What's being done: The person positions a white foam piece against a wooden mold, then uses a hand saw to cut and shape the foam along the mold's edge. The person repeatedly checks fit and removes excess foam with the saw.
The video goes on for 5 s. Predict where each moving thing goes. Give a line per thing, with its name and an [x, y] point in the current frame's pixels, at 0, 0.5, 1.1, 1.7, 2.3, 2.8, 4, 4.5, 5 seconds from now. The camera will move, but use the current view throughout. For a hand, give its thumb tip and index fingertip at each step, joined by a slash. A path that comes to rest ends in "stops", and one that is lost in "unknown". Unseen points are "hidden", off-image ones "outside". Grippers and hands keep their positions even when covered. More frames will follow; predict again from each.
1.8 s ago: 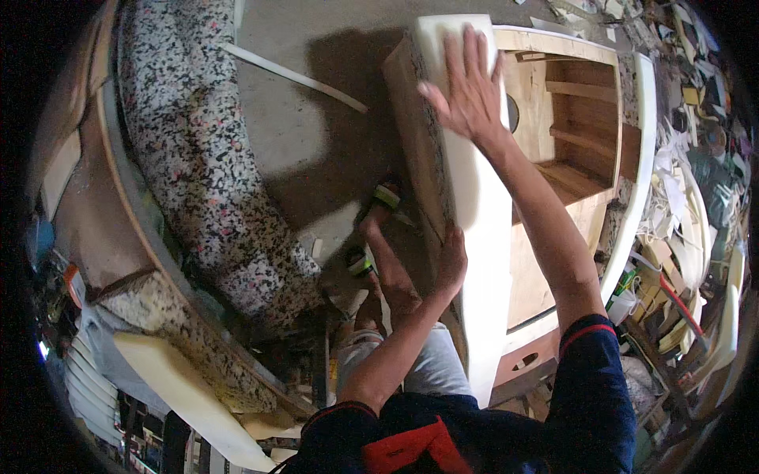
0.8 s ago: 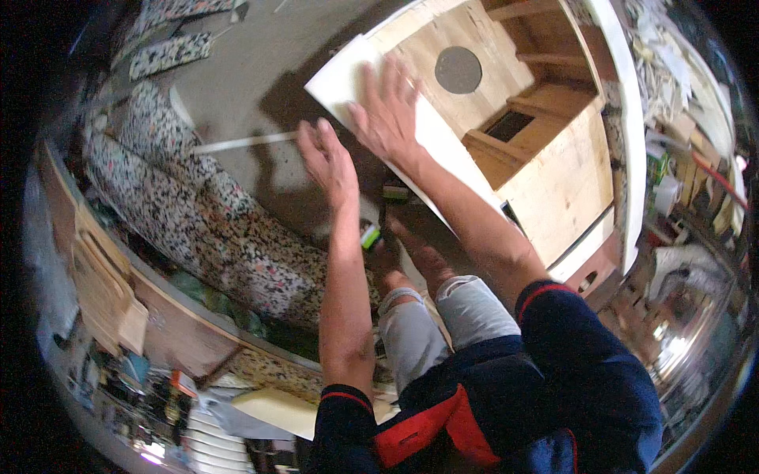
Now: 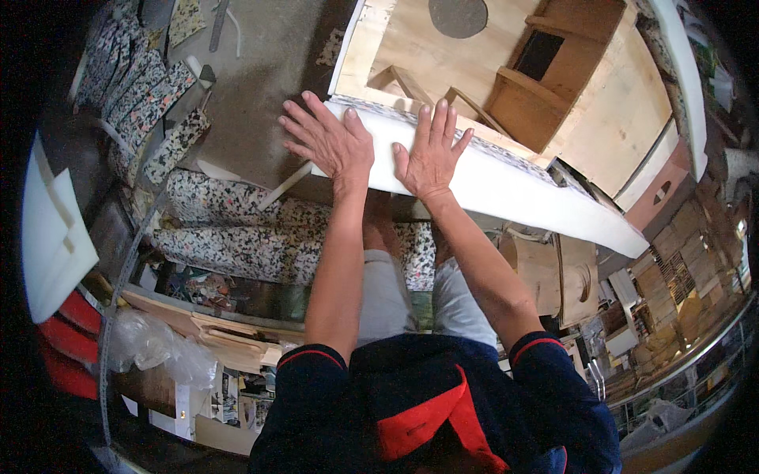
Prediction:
left hand: [347, 112]/[301, 98] [387, 125]/[365, 90] [483, 181]/[491, 149] [519, 192]/[532, 166] [544, 200]/[559, 181] [545, 201]/[556, 179] [599, 226]/[611, 211] [612, 238]/[621, 225] [618, 236]/[626, 224]
right hand: [395, 147]/[428, 109] [395, 153]/[420, 116] [503, 176]/[540, 182] [559, 183]/[580, 188] [562, 178]/[586, 186] [563, 192]/[582, 196] [616, 222]/[623, 224] [622, 227]/[627, 229] [631, 234]/[636, 234]

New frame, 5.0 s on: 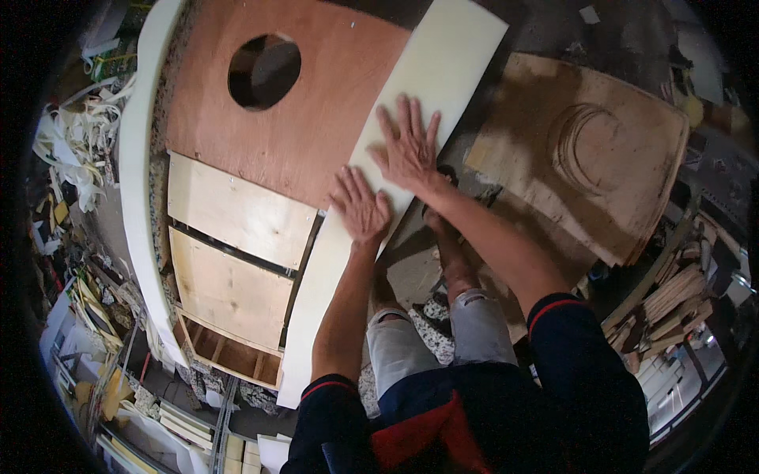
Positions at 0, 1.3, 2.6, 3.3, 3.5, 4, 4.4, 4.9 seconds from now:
left hand: [382, 187]/[353, 164] [428, 106]/[395, 83] [337, 264]/[307, 267] [327, 293]/[298, 310] [308, 313]/[296, 329] [313, 309]/[299, 325] [345, 319]/[333, 324] [372, 332]/[378, 326]
right hand: [373, 142]/[384, 102] [411, 57]/[416, 20] [366, 225]/[356, 188] [351, 270]/[327, 236] [367, 190]/[352, 151] [388, 115]/[377, 78] [388, 96]/[378, 60] [388, 264]/[385, 247]

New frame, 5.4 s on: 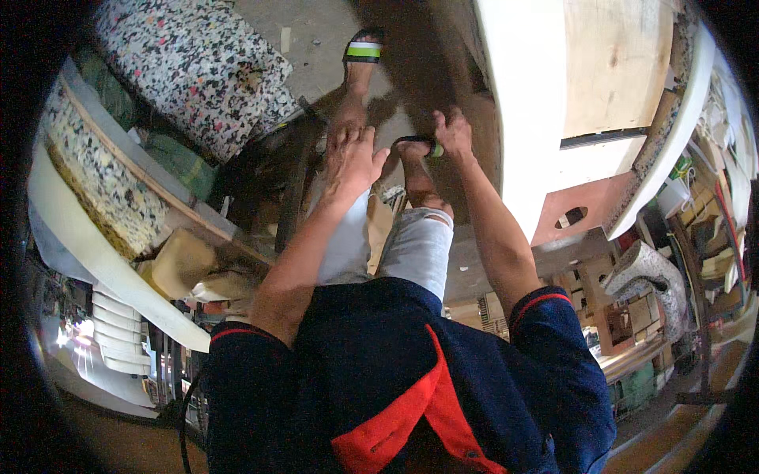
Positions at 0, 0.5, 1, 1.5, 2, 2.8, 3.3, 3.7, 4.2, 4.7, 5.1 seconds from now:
foam-padded wooden frame: [581, 130] [581, 130] [581, 130] [561, 34] [616, 86] [625, 100] [616, 107] [611, 111] [616, 74] [623, 84] [614, 81]
left hand: [384, 147]/[369, 125] [384, 163]/[367, 141] [391, 144]/[368, 121] [384, 131]/[364, 106] [442, 62]/[417, 23] outside outside outside outside outside unknown
right hand: [437, 110]/[450, 110] [447, 81]/[457, 85] [444, 73]/[452, 76] [460, 88]/[467, 85] [523, 108]/[531, 97] [536, 124]/[543, 119] [548, 117]/[570, 123] [557, 109]/[575, 118] [555, 111]/[567, 120] [552, 113]/[558, 124] [566, 106]/[566, 125]

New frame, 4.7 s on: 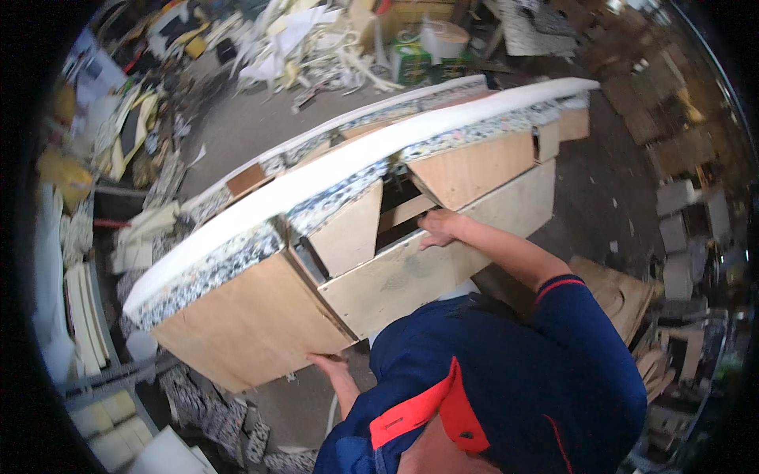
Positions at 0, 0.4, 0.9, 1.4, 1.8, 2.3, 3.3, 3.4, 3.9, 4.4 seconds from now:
foam-padded wooden frame: [356, 207] [360, 206] [374, 239] [357, 250] [358, 245] [368, 247] [355, 245] [360, 250] [353, 213] [359, 223]
left hand: [299, 353]/[312, 347] [262, 324]/[257, 345] [250, 341]/[247, 356] [268, 366]/[281, 360] [276, 373]/[284, 352] [288, 380]/[296, 359] [283, 365]/[303, 357] [284, 364]/[303, 354] [268, 349]/[270, 351] [248, 356]/[245, 362]
right hand: [422, 249]/[430, 229] [409, 247]/[426, 221] [407, 293]/[426, 273] [409, 291]/[420, 266] [412, 295]/[429, 276] [426, 282]/[442, 260] [403, 284]/[429, 267] [403, 283]/[429, 264] [409, 246]/[429, 235] [399, 256]/[422, 248]

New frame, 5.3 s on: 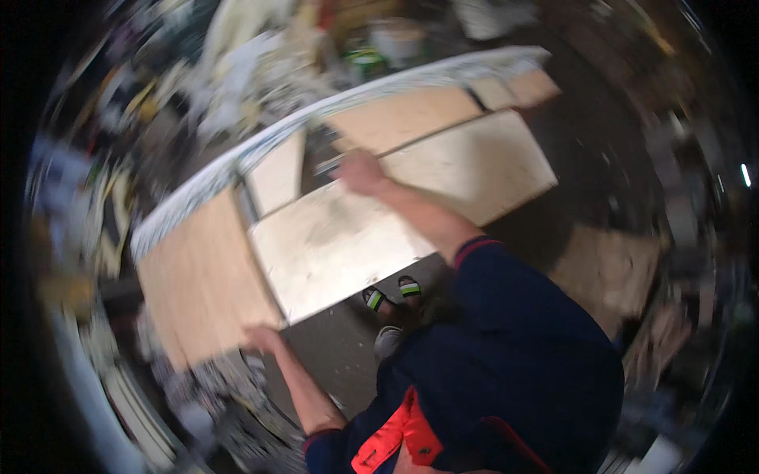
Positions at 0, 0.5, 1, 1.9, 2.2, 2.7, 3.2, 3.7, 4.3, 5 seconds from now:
foam-padded wooden frame: [326, 190] [315, 266] [351, 203] stops
long saw knife with wooden handle: hidden hidden hidden [130, 364] [135, 365] [187, 420] [389, 409] [576, 348] [621, 238] [573, 132]
left hand: [246, 327]/[251, 336] [366, 438]/[370, 439] [305, 466]/[310, 464] unknown
right hand: [336, 178]/[347, 170] [370, 217]/[372, 199] [208, 360]/[202, 353] [135, 365]/[131, 359] [147, 368]/[144, 359] [224, 447]/[223, 435] [404, 455]/[416, 444] [543, 400]/[547, 397] [614, 282]/[614, 279] [578, 141]/[577, 135]

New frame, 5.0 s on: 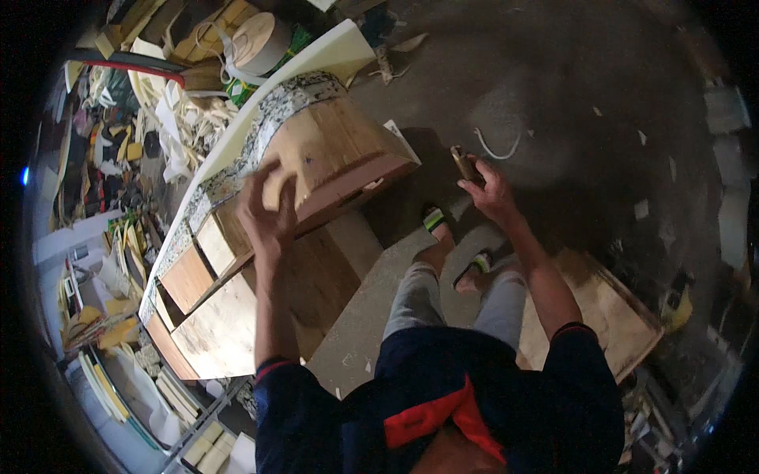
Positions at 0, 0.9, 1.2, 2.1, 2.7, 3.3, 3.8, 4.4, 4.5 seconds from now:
long saw knife with wooden handle: [458, 156] [343, 81] [337, 77] [319, 83] [320, 85] [326, 92] [334, 95] [338, 103] [340, 102]
left hand: [289, 178]/[274, 166] [280, 69]/[268, 58] [274, 67]/[267, 51] [273, 68]/[261, 51] [262, 67]/[253, 52] [267, 70]/[259, 55] [260, 71]/[250, 56] stops
right hand: [462, 181]/[468, 162] [380, 127]/[375, 105] [379, 126]/[375, 104] [370, 129]/[369, 105] [368, 127]/[366, 104] [376, 131]/[373, 111] [374, 133]/[372, 113] [379, 137]/[376, 119] [380, 135]/[377, 118]

